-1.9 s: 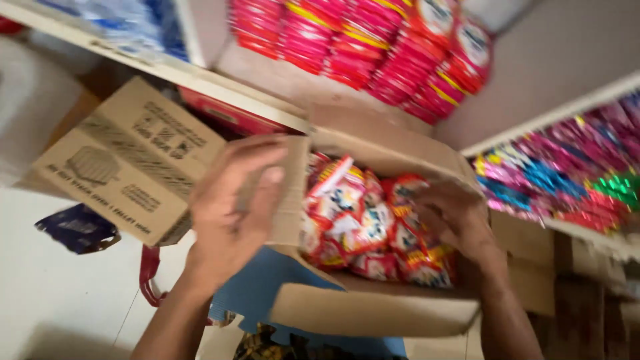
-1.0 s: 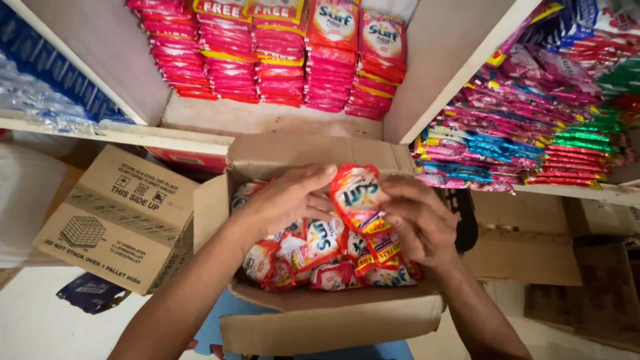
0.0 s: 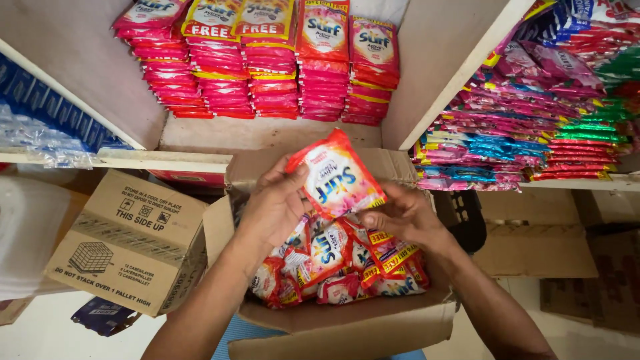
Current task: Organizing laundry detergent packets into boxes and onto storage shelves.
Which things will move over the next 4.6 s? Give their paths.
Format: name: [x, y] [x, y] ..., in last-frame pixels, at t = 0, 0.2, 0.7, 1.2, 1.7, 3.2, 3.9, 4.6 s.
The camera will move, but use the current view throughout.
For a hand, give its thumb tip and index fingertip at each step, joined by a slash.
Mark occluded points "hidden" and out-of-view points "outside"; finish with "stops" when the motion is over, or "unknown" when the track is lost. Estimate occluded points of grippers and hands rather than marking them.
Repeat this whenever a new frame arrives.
red Surf detergent packet: [335, 178] [336, 179] [334, 173] [340, 189] [337, 189] [347, 205] [354, 204] [327, 181]
left hand: [302, 168]/[309, 156] [302, 167]/[312, 154] [298, 165]/[309, 149] [306, 173]/[315, 158] [308, 172]/[311, 162] [332, 218]/[335, 204] [337, 201]/[346, 199] [317, 174]/[328, 168]
right hand: [366, 215]/[358, 188] [372, 207]/[365, 200] [380, 195]/[377, 203] [387, 195]/[383, 194] [368, 207]/[362, 177] [386, 191]/[393, 188] [395, 179]/[396, 177] [365, 214]/[357, 193]

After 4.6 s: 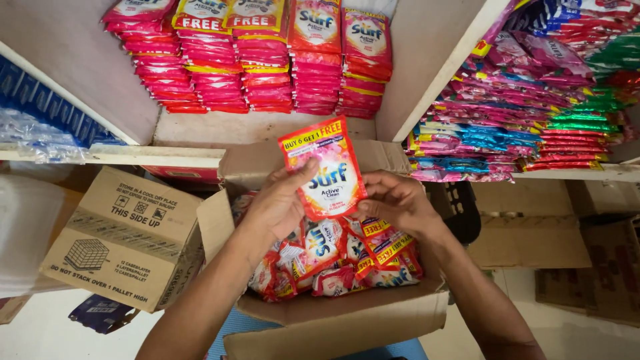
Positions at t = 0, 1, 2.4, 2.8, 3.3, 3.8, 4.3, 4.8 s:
red Surf detergent packet: [324, 171] [322, 162] [333, 170] [331, 163] [333, 172] [322, 167] [337, 67] [372, 13]
left hand: [314, 164]/[325, 158] [298, 152]/[314, 145] [329, 179]/[328, 157] [322, 171]/[322, 154] [324, 170]/[322, 147] [313, 145]/[319, 140] [325, 66]/[324, 36] [361, 1]/outside
right hand: [363, 204]/[355, 183] [376, 183]/[370, 184] [359, 196]/[357, 198] [368, 183]/[364, 181] [369, 184]/[363, 182] [356, 205]/[351, 197] [347, 210]/[343, 196] [353, 212]/[351, 203]

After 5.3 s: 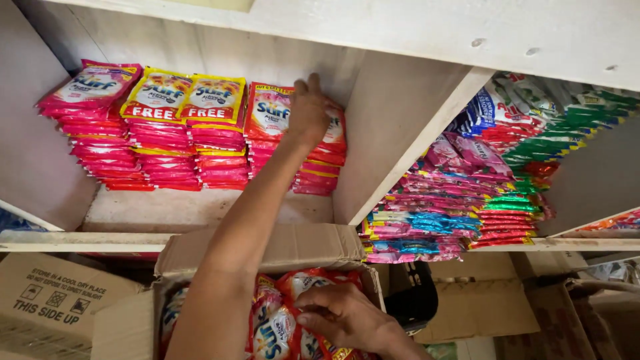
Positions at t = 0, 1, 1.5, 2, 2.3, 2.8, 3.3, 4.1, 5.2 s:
red Surf detergent packet: [331, 125] [328, 149] stops
red Surf detergent packet: [186, 337] [186, 337] [186, 337] [186, 337] [194, 338] [209, 340] [225, 342] [289, 330] [269, 326]
left hand: [326, 104]/[316, 80] [320, 213]/[336, 176] outside unknown
right hand: [303, 323]/[302, 310] [306, 324]/[304, 313] [300, 333]/[296, 322] [306, 341]/[303, 329] [310, 339]/[306, 323] [298, 339]/[292, 321] [305, 323]/[297, 313] [308, 321]/[314, 295] [311, 304]/[318, 298]

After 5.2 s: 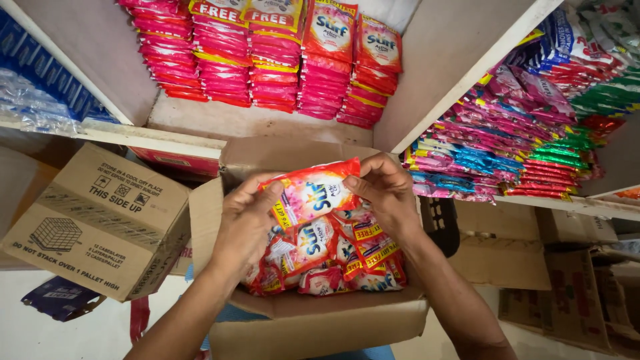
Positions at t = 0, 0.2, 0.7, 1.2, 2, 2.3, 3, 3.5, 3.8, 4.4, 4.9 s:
red Surf detergent packet: [312, 194] [305, 191] [311, 216] [311, 209] [305, 212] [304, 212] [315, 210] [316, 219] [319, 210] [316, 205] [317, 199]
left hand: [275, 185]/[286, 179] [266, 179]/[272, 176] [301, 209]/[303, 192] [298, 198]/[298, 192] [292, 192]/[293, 186] [290, 190]/[282, 186] [311, 214]/[307, 203] [317, 212]/[314, 207] [314, 219]/[307, 209] [300, 198]/[301, 194] [291, 190]/[293, 183]
right hand: [350, 181]/[357, 175] [346, 191]/[344, 168] [350, 186]/[352, 167] [338, 194]/[335, 180] [338, 188]/[334, 188] [343, 184]/[339, 185] [329, 198]/[328, 193] [324, 203]/[320, 198] [332, 188]/[329, 189] [330, 195]/[330, 188] [348, 176]/[342, 177]

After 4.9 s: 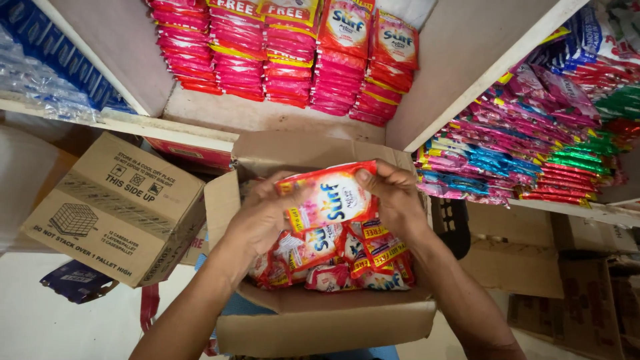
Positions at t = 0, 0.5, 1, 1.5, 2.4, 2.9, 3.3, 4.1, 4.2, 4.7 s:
red Surf detergent packet: [329, 196] [324, 206] [324, 211] [324, 202] [331, 211] [337, 205] [330, 207] [323, 185] [324, 182] [330, 140]
left hand: [304, 186]/[306, 179] [296, 178]/[300, 175] [309, 190]/[312, 180] [311, 195]/[314, 180] [326, 211]/[328, 200] [320, 212]/[328, 203] [319, 212]/[329, 194] [314, 183]/[322, 170] [313, 180]/[321, 167] [319, 142]/[326, 106]
right hand: [361, 174]/[355, 175] [356, 185]/[354, 187] [338, 199]/[332, 191] [346, 191]/[350, 181] [341, 187]/[338, 183] [357, 171]/[355, 168] [352, 182]/[348, 167] [353, 181]/[360, 145] [353, 179]/[363, 142] [368, 162]/[381, 131]

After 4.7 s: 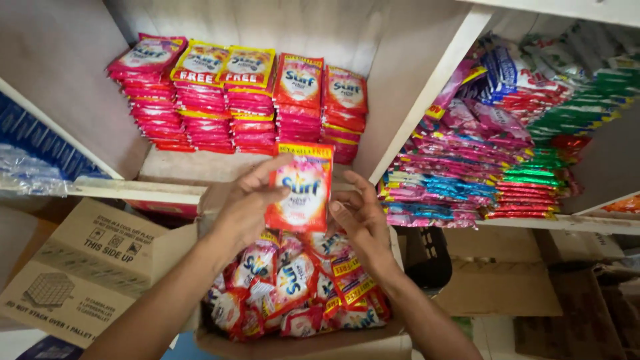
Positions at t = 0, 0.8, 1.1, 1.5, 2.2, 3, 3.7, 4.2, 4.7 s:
red Surf detergent packet: [300, 188] [334, 75] [346, 74] [347, 83] [351, 92] stops
red Surf detergent packet: [326, 245] [326, 245] [326, 245] [326, 245] [326, 245] [326, 245] [326, 245] [343, 241] [349, 261]
left hand: [290, 191]/[293, 158] [325, 75]/[323, 49] [340, 74]/[340, 52] [343, 72]/[343, 59] [366, 111]/[357, 76] [342, 149]/[349, 119] [310, 238]/[318, 225] [332, 265]/[350, 248] [349, 244]/[354, 239]
right hand: [335, 206]/[346, 175] [323, 212]/[330, 182] [322, 211]/[328, 182] [324, 212]/[328, 184] [326, 215]/[330, 187] [332, 212]/[333, 195] [339, 210]/[342, 195] [341, 205]/[346, 190] [359, 194]/[362, 183]

